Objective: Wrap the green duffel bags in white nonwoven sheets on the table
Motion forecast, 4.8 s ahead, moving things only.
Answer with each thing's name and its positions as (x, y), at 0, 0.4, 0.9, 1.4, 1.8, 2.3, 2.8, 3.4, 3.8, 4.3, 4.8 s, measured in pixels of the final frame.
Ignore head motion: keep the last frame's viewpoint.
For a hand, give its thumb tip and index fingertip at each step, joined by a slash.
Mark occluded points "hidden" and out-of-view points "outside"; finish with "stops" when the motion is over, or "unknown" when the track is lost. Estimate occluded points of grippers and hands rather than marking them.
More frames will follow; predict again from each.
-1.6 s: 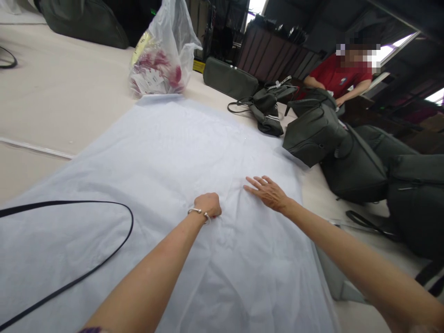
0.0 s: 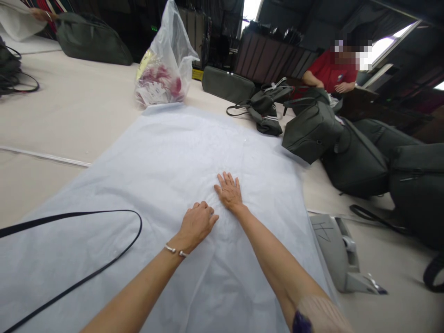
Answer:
white nonwoven sheet: (184, 217) (184, 217) (184, 217) (184, 217) (184, 217) (184, 217) (184, 217) outside outside outside outside
left hand: (217, 216)/(214, 214) (211, 219)/(221, 215) (209, 220)/(221, 215) (209, 219)/(221, 214) (209, 219)/(222, 212) (177, 307)/(188, 287) outside unknown
right hand: (216, 185)/(219, 175) (215, 186)/(219, 175) (235, 183)/(232, 175) (244, 201)/(250, 185) (238, 203)/(245, 188) outside outside unknown

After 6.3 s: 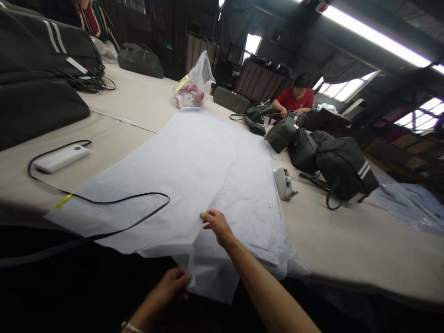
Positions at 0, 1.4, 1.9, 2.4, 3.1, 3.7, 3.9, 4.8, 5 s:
right hand: (201, 214)/(206, 217) (198, 235)/(200, 232) (195, 244)/(200, 239) (197, 247)/(202, 245) (199, 248)/(202, 247) (204, 233)/(210, 238) (214, 218)/(215, 222) (197, 242)/(204, 214) (197, 241)/(204, 214)

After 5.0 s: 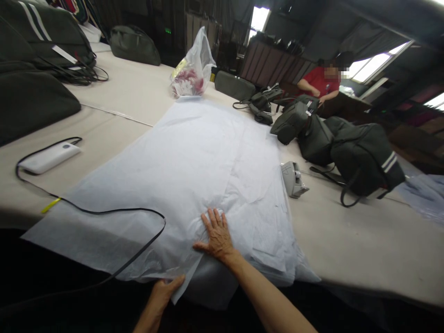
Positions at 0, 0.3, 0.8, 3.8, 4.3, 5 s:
white nonwoven sheet: (187, 185) (190, 180) (196, 178) (202, 192) (197, 189) (213, 189)
small piece of clear tape: hidden hidden hidden hidden (309, 192) (287, 212)
left hand: (184, 273)/(182, 271) (186, 266)/(182, 264) (201, 250)/(198, 255) (198, 266)/(198, 264) (195, 258)/(192, 256) (198, 265)/(197, 260)
right hand: (195, 245)/(202, 215) (197, 238)/(204, 209) (206, 221)/(210, 194) unknown

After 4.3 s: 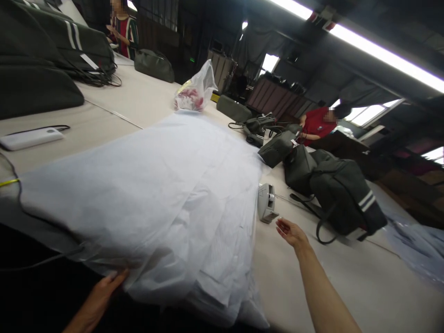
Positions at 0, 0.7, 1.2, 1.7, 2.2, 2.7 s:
white nonwoven sheet: (163, 194) (174, 196) (154, 200) (146, 193) (145, 194) (141, 196)
small piece of clear tape: (279, 219) (245, 236) (111, 298) (119, 293) (116, 295) (120, 298)
left hand: (130, 270)/(131, 268) (125, 276)/(131, 273) (113, 283)/(125, 280) (111, 283)/(123, 283) (103, 284)/(120, 281) (120, 287)/(125, 289)
right hand: (279, 220)/(281, 220) (247, 237)/(249, 238) (110, 297)/(117, 304) (124, 288)/(129, 296) (123, 294)/(129, 298) (122, 303)/(125, 305)

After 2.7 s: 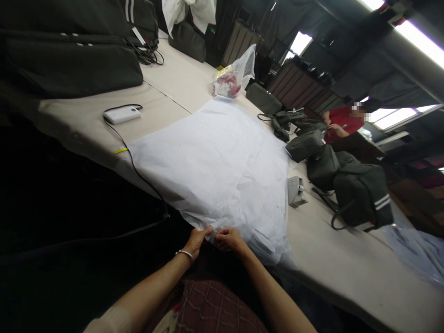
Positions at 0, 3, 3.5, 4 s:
white nonwoven sheet: (214, 171) (201, 168) stops
green duffel bag with white stripes: (362, 195) hidden (383, 135) (325, 160)

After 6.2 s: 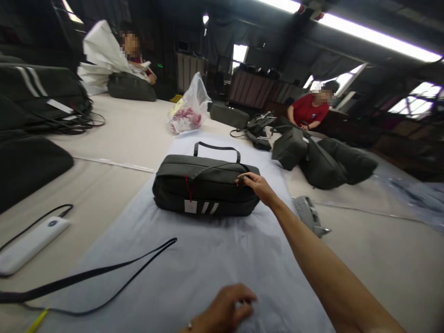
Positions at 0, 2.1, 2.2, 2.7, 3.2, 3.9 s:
left hand: (247, 299)/(249, 296) (159, 199)/(159, 194) (159, 200)/(159, 194) (148, 187)/(147, 180) (222, 173)/(226, 168) (213, 154)/(210, 150)
right hand: (244, 178)/(240, 177) (256, 216)/(254, 211) (256, 219)/(254, 213) (267, 207)/(266, 204) (234, 167)/(232, 164) (231, 178)/(234, 164)

